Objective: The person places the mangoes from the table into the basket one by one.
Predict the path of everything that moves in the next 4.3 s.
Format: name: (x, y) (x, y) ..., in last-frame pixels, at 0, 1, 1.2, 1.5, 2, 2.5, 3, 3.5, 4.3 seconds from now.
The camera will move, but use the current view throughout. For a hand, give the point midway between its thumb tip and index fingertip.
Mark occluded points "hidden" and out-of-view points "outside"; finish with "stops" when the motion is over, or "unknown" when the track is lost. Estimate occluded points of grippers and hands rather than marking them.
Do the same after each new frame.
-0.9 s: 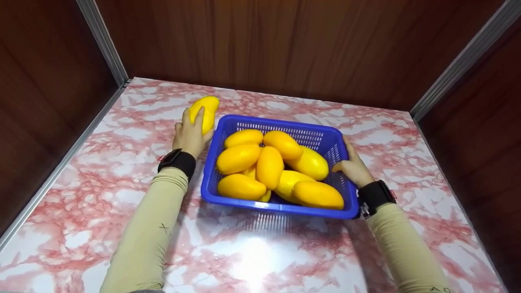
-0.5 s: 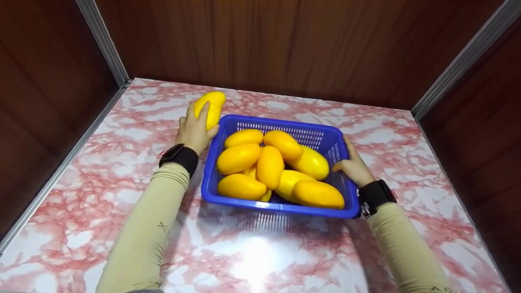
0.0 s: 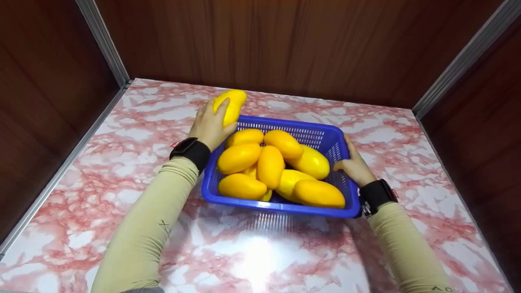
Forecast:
yellow mango: (229, 107) (272, 123) (280, 125) (292, 130) (307, 135) (319, 141) (321, 145) (321, 147) hidden
left hand: (236, 108) (279, 124) (287, 126) (299, 131) (314, 137) (324, 144) (327, 151) (329, 153) unknown
right hand: (344, 147) (344, 147) (344, 147) (344, 146) (344, 147) (344, 145) (345, 139) (347, 136) unknown

